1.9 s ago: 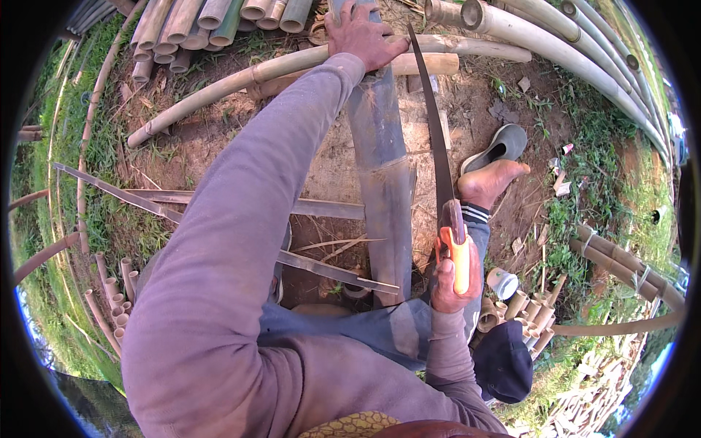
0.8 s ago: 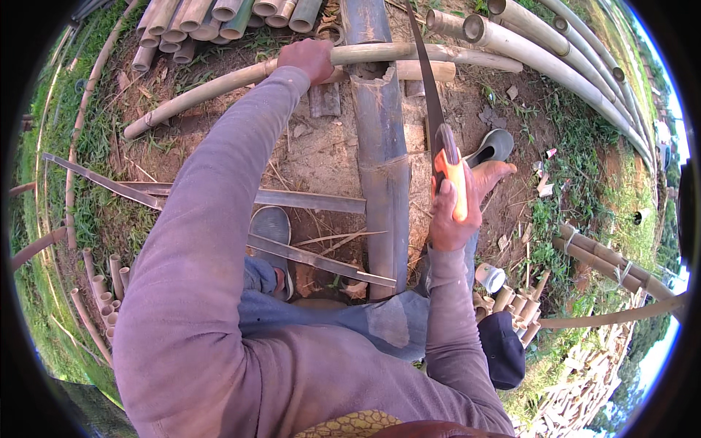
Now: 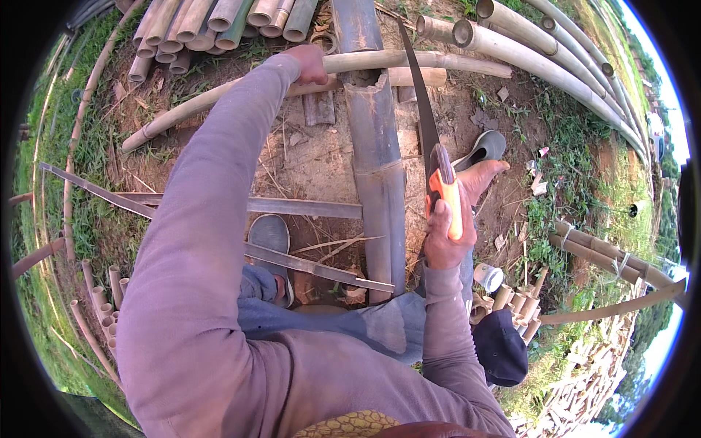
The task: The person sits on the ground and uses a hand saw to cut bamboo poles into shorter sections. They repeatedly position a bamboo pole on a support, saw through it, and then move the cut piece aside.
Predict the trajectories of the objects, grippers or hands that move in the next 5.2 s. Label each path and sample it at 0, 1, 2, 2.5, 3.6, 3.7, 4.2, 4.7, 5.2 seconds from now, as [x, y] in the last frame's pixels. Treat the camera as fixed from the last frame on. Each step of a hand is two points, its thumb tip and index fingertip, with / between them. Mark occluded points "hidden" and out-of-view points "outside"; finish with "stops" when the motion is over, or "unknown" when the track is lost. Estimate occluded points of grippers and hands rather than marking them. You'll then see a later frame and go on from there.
hand saw with orange handle: [432, 140] [423, 98] [428, 144] [428, 150] [417, 75] [425, 116] [424, 137] [412, 80] [422, 115]
left hand: [317, 81]/[309, 76] [330, 77]/[325, 56] [326, 76]/[328, 61] [321, 79]/[318, 71] [323, 73]/[326, 61] [321, 76]/[325, 62] [316, 79]/[319, 73] [328, 71]/[323, 55] [324, 67]/[326, 60]
right hand: [441, 201]/[456, 181] [433, 152]/[448, 133] [435, 194]/[451, 176] [434, 200]/[450, 180] [427, 134]/[446, 115] [435, 179]/[451, 159] [432, 193]/[449, 171] [424, 133]/[441, 117] [431, 169]/[448, 151]

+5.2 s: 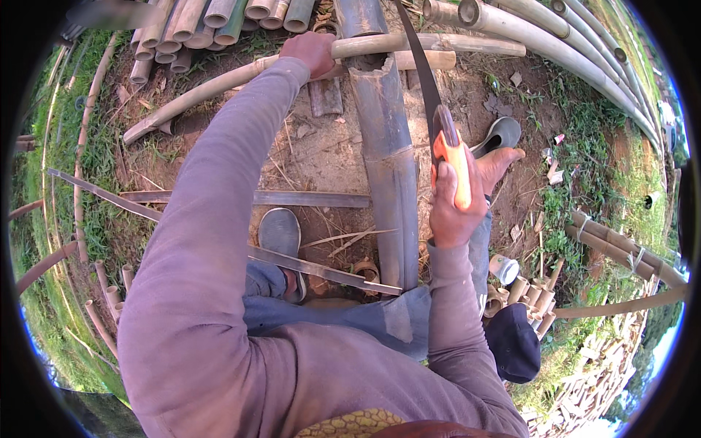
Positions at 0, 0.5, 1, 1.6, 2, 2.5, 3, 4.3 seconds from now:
hand saw with orange handle: [433, 101] [424, 82] [419, 69] [436, 164] stops
slim tan bamboo pole: [265, 66] [264, 65] [259, 69] [285, 60] [234, 146] [513, 244] [469, 417] hidden
left hand: [327, 56]/[329, 49] [331, 63]/[331, 49] [327, 65]/[325, 51] [322, 76]/[317, 65] [317, 196]/[289, 158] unknown
right hand: [442, 158]/[460, 138] [438, 142]/[457, 123] [432, 132]/[449, 115] [425, 214]/[462, 194] [385, 204]/[436, 158] [365, 326]/[410, 307] [474, 413]/[474, 413] [506, 369]/[515, 375]

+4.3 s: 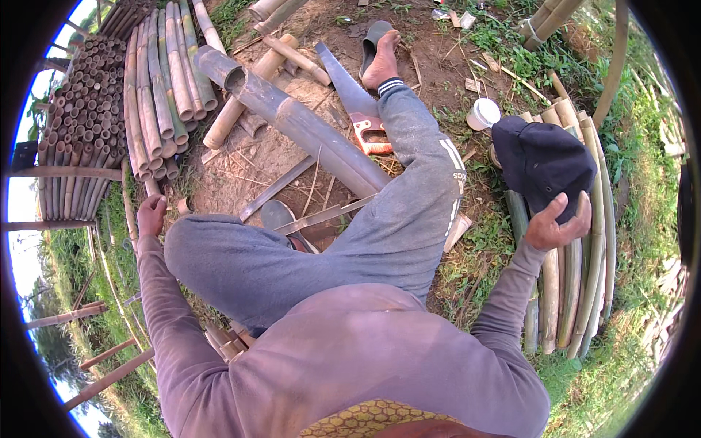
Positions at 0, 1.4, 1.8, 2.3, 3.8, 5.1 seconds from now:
short bamboo offcuts: [297, 60] [297, 60] [297, 60] [296, 67] [642, 166] hidden
left hand: [165, 197]/[165, 198] [216, 169]/[215, 159] [216, 177]/[214, 167] [214, 179]/[213, 171] [214, 126]/[211, 117] [244, 135]/[229, 123]
right hand: [561, 193]/[580, 192] [354, 103]/[357, 78] [345, 88]/[333, 68] [321, 93]/[326, 77] [591, 132]/[571, 115] [340, 175]/[349, 132]

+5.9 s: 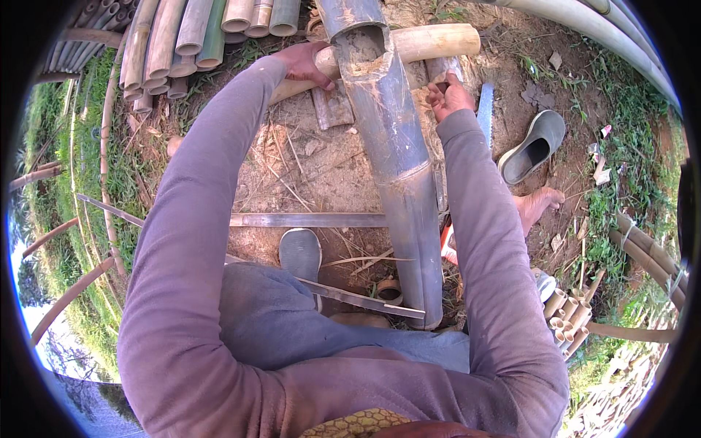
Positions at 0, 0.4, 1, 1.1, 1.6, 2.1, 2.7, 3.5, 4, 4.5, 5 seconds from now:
thick grey notched bamboo: [399, 159] [399, 159] [394, 198] [393, 203] [399, 191] [406, 217] stops
short thick tan bamboo log: [367, 57] [370, 74] [375, 112] [377, 112] [406, 111] stops
long grey-green bamboo pole: [602, 33] [602, 33] [602, 33] [602, 33] [602, 33] [602, 33] [613, 32] [584, 12] [585, 25] [576, 12] [578, 13]
left hand: [326, 89]/[328, 48] [331, 108]/[331, 67] [340, 145]/[338, 99] [345, 148]/[340, 102] [318, 110]/[311, 94] [448, 10]/outside outside outside outside outside outside
right hand: [447, 71]/[441, 78] [452, 93]/[448, 95] [393, 214]/[434, 174] [394, 227]/[439, 182] [432, 238]/[461, 218] [470, 273]/[512, 262] [468, 269]/[510, 257] [465, 275]/[505, 263] stops

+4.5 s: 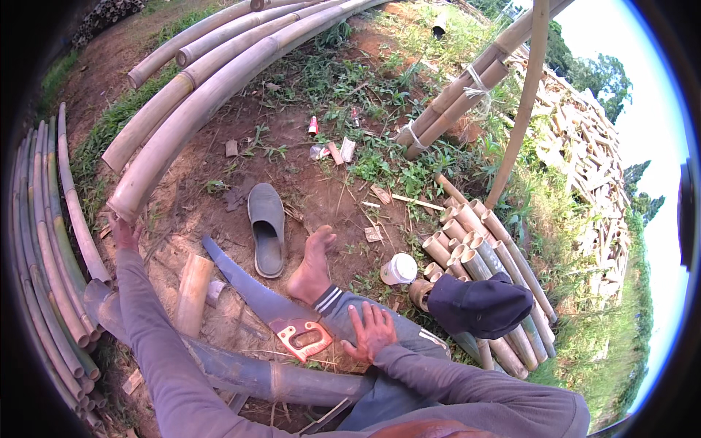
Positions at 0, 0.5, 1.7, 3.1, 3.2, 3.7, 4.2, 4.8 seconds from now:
long grey-green bamboo pole: [225, 85] [226, 84] [331, 85] [297, 204] [243, 246] [143, 390] [134, 382] [126, 412]
long thin bamboo strip: [326, 418] [326, 418] [326, 418] [326, 418] [326, 418] [326, 418] [326, 418] outside
left hand: [117, 209]/[116, 207] [123, 212]/[118, 209] [207, 248]/[260, 259] outside outside unknown
right hand: [345, 342]/[353, 306] [346, 341]/[354, 306] [333, 331]/[346, 295] [294, 203]/[277, 201] [213, 266]/[222, 251] [165, 376]/[176, 348] [120, 346]/[129, 330] [308, 421]/[288, 405]

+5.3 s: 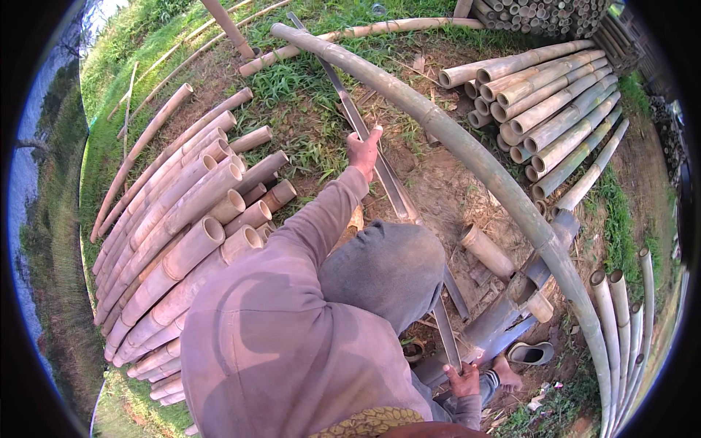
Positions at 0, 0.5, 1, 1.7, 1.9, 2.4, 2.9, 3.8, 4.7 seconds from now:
hand saw with orange handle: [510, 335] [510, 335] [510, 335] [510, 335] [510, 335] [510, 335] [510, 335] [492, 355] [519, 377]
long grey-green bamboo pole: [509, 192] [509, 192] [509, 192] [509, 192] [509, 192] [509, 192] [509, 192] [509, 192] [567, 282]
long thin bamboo strip: [396, 199] [421, 213] [427, 217] [462, 200] [463, 198] [488, 210] [536, 226] [541, 224] [538, 217]
left hand: [376, 130]/[352, 128] [392, 149]/[399, 159] [400, 166]/[410, 184] [377, 101]/[404, 113] [369, 95]/[397, 105] [359, 84]/[382, 93] [518, 225]/[537, 211] [521, 217]/[539, 215] [517, 209]/[538, 208]
right hand: [444, 367]/[447, 370] [497, 398]/[509, 394] [525, 394]/[535, 398] [544, 359]/[559, 359] [546, 348]/[562, 346] [561, 325]/[577, 320] [571, 295]/[581, 291] [475, 362]/[474, 368] [487, 404]/[496, 405]

